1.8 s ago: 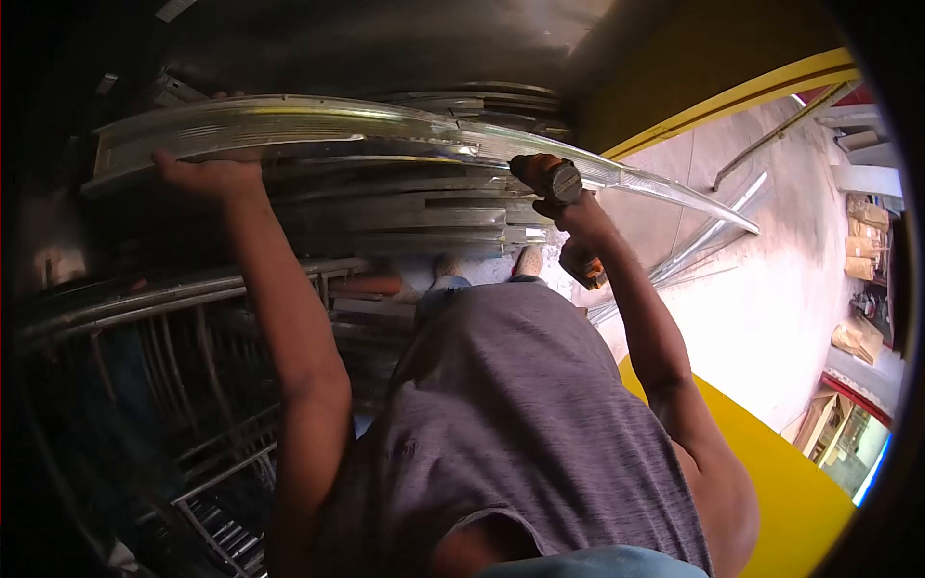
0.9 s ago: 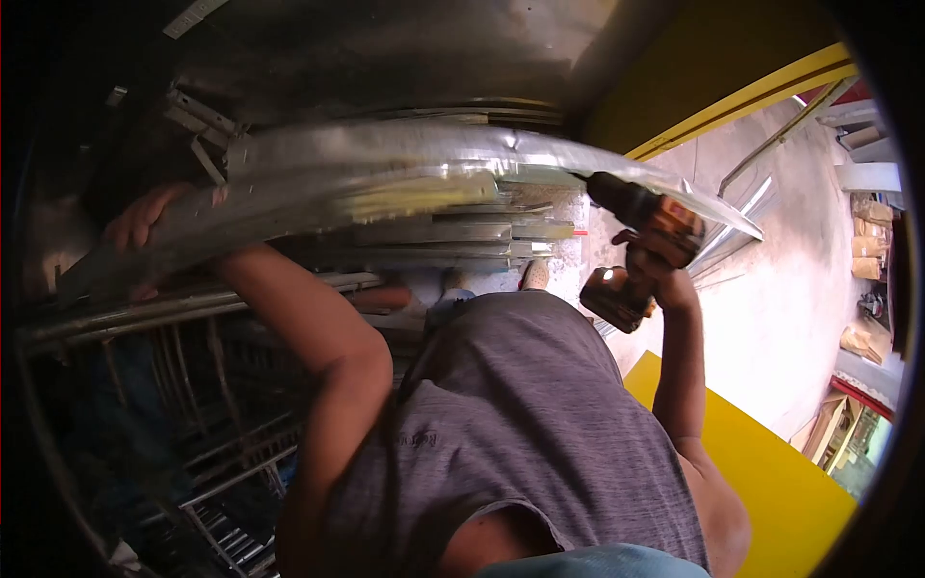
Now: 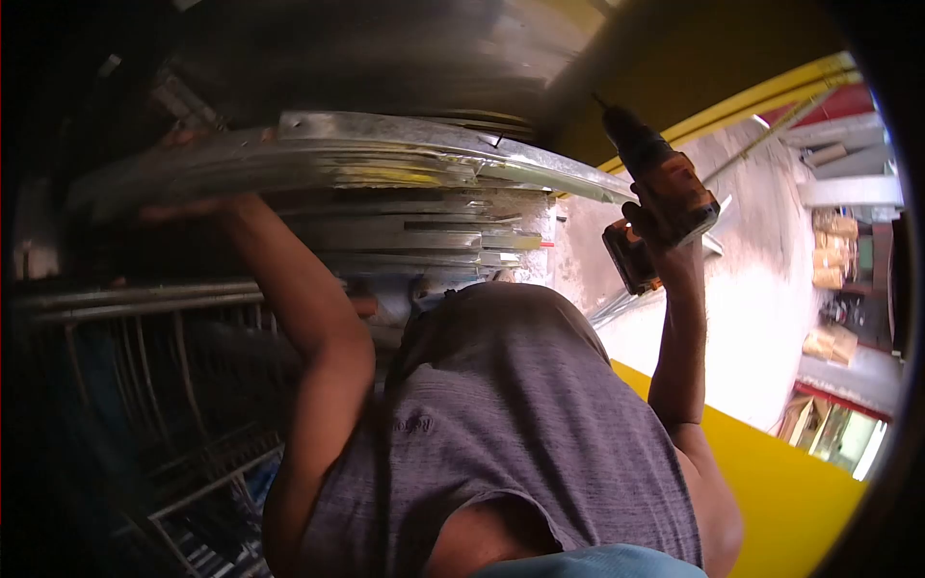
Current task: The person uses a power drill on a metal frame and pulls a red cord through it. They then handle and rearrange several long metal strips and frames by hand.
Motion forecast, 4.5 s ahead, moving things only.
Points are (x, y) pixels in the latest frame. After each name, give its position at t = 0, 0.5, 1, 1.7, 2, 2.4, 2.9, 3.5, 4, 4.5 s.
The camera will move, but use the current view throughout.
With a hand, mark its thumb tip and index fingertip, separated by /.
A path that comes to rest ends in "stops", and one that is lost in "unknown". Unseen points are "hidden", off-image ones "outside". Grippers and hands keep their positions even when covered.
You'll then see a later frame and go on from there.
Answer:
orange and black cordless drill: (665, 191) (539, 171) (332, 314) (321, 353) (284, 345) (287, 374) stops
long silver metal channel: (499, 156) (402, 235) (427, 283) (349, 290) (325, 292) (360, 242) (428, 222) (407, 239) (424, 230) (458, 160)
short ribbed metal channel: (267, 171) (249, 213) (247, 251) (288, 260) (274, 289) (263, 272) (283, 241) (254, 280) (277, 263) (256, 177)
left hand: (145, 220)/(153, 163) (229, 223)/(238, 199) (269, 238)/(272, 236) (309, 263)/(290, 272) (288, 290)/(290, 282) (226, 287)/(243, 255) (215, 272)/(221, 242) (224, 300)/(233, 264) (211, 294)/(217, 255) (172, 176)/(194, 146)
right hand: (631, 217)/(638, 189) (527, 236)/(520, 195) (320, 361)/(282, 339) (308, 373)/(297, 384) (271, 385)/(264, 385) (374, 169)/(383, 164) (430, 173)/(431, 170) (417, 189)/(427, 191) (451, 180)/(450, 180) (505, 145)/(518, 160)

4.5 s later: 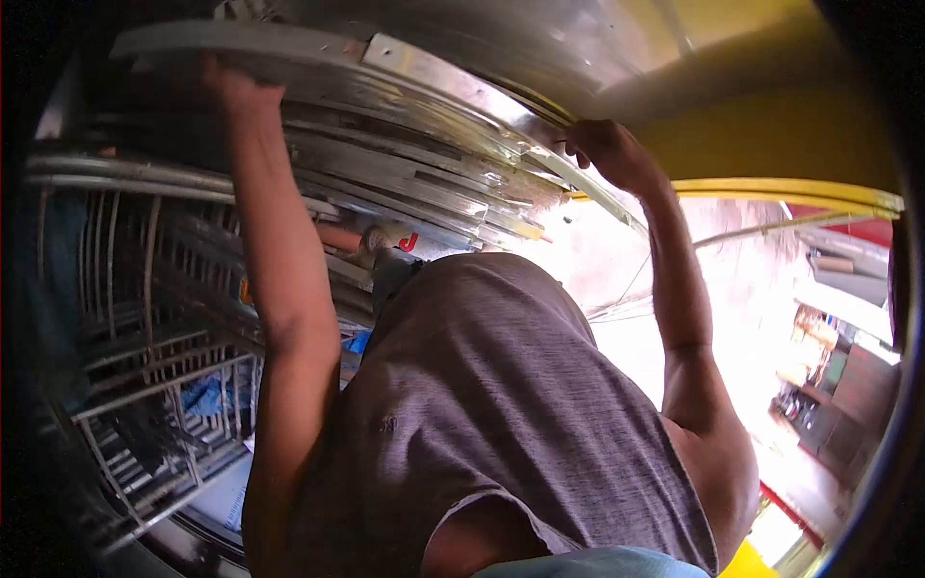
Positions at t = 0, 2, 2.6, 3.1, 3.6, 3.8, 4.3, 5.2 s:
long silver metal channel: (528, 127) (644, 172) (522, 165) (460, 172) (458, 164) (472, 168) (489, 165) (470, 166)
short ribbed metal channel: (296, 69) (367, 80) (227, 78) (209, 122) (230, 116) (236, 113) (234, 109) (231, 102)
small dark screw: hidden hidden (514, 96) (490, 107) (467, 119) (458, 123) hidden hidden
left hand: (204, 41)/(241, 17) (170, 125)/outside (112, 100)/(171, 0) (134, 148)/(170, 71) (151, 143)/(184, 82) (156, 143)/(186, 86) unknown
right hand: (572, 131)/(578, 151) (621, 54)/(641, 60) (527, 88)/(547, 112) (461, 121)/(477, 120) (466, 130)/(480, 124) (471, 123)/(476, 114) (469, 120)/(491, 116) (468, 121)/(503, 125)

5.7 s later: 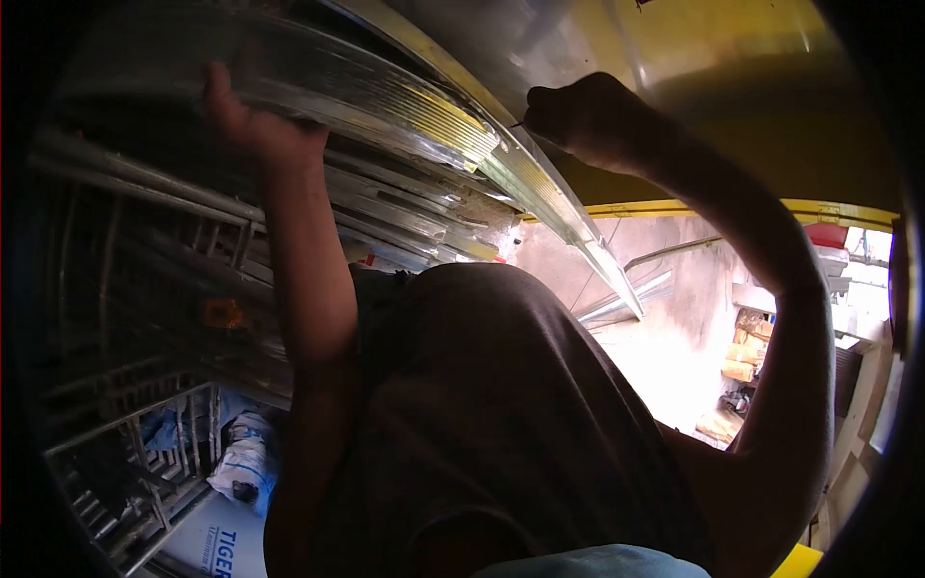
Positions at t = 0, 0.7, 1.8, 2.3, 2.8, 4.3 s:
long silver metal channel: (528, 171) (534, 147) (530, 167) (540, 170) (522, 178) (562, 84)
short ribbed metal channel: (296, 75) (293, 76) (277, 78) (290, 36) (272, 63) (323, 173)
small dark screw: (517, 123) hidden hidden (511, 112) (568, 51) hidden
left hand: (207, 68)/(246, 22) (248, 79)/(282, 46) (237, 51)/(268, 21) (278, 8)/outside (252, 43)/(281, 16) (333, 166)/(326, 173)
right hand: (543, 137)/(544, 121) (530, 108)/(535, 102) (522, 122)/(531, 123) (529, 104)/(527, 94) (578, 116)/(590, 65) (614, 133)/(608, 137)

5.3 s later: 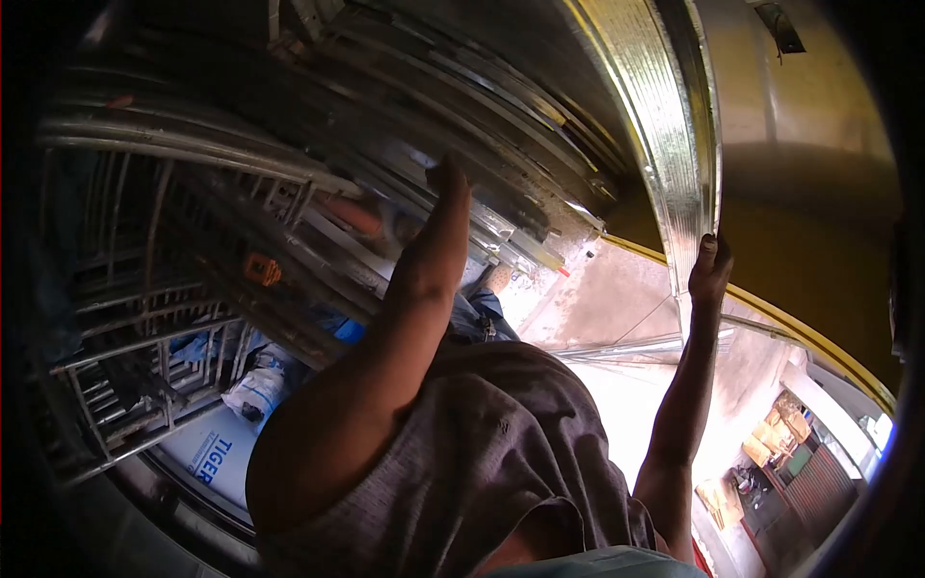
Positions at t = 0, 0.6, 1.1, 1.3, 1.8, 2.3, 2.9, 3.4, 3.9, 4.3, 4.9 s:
long silver metal channel: (679, 166) (628, 173) (625, 211) (613, 234) (574, 216) (480, 212) (413, 144) (373, 151) (341, 146) (294, 112) (306, 124)
left hand: (447, 142)/(439, 149) (617, 310)/(619, 242) (600, 144)/(586, 124) (589, 95)/(539, 74) (501, 106)/(481, 78) (567, 300)/(550, 255) (372, 133)/(398, 126) (290, 115)/(322, 107) (263, 109)/(292, 111) (206, 87)/(212, 102) (347, 241)/(355, 248)
right hand: (709, 235)/(707, 215) (668, 184)/(657, 179) (678, 276)/(721, 230) (622, 322)/(668, 305) (612, 311)/(631, 307) (517, 280)/(543, 248) (557, 302)/(590, 256) (629, 376)/(655, 350) (652, 382)/(674, 359) (520, 258)/(535, 233) (340, 163)/(355, 140)

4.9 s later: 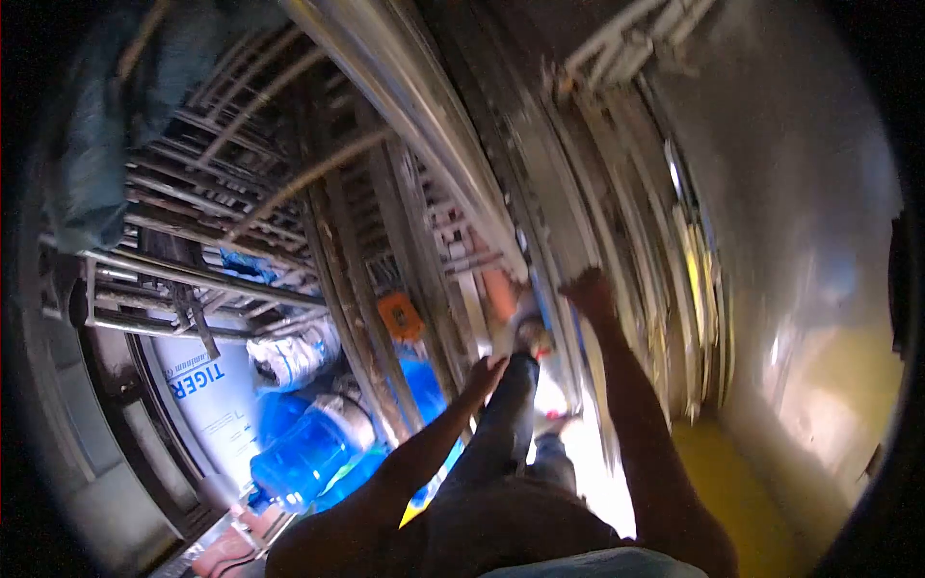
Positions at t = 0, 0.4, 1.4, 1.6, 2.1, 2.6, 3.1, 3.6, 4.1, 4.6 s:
long silver metal channel: (564, 224) (576, 283) (515, 318) (510, 318) (509, 310) (503, 306) (532, 316) stops
long red plastic conduit: hidden hidden (614, 446) (614, 446) (614, 446) (614, 446) (614, 446) (615, 450) (615, 444) (600, 380)
left hand: (505, 358)/(502, 362) (529, 354)/(526, 355) (563, 332)/(566, 335) (567, 335)/(568, 336) (582, 341)/(576, 339) (575, 340)/(569, 337) (606, 377)/(600, 361) (585, 417)/(575, 411) (583, 427)/(574, 422) (579, 425)/(569, 427)
right hand: (562, 291)/(587, 276) (583, 312)/(607, 304) (593, 436)/(590, 442) (596, 442)/(594, 449) (619, 437)/(610, 439) (618, 441)/(612, 441) (612, 455)/(602, 453) (621, 459)/(610, 454) (626, 449)/(623, 446) (629, 465)/(629, 465)

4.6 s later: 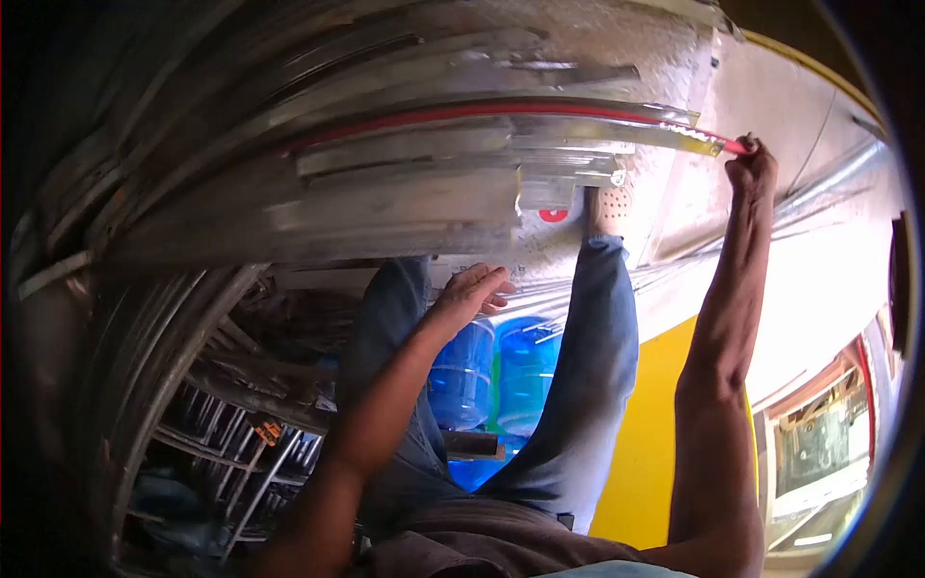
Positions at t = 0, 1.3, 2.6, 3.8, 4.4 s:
long red plastic conduit: (506, 108) (226, 396) outside outside (152, 390)
metal channel with yellow end: (499, 121) (337, 179) hidden hidden hidden
left hand: (498, 268)/(505, 277) (144, 260)/(177, 239) outside (136, 536)/(151, 546) (118, 350)/(126, 346)

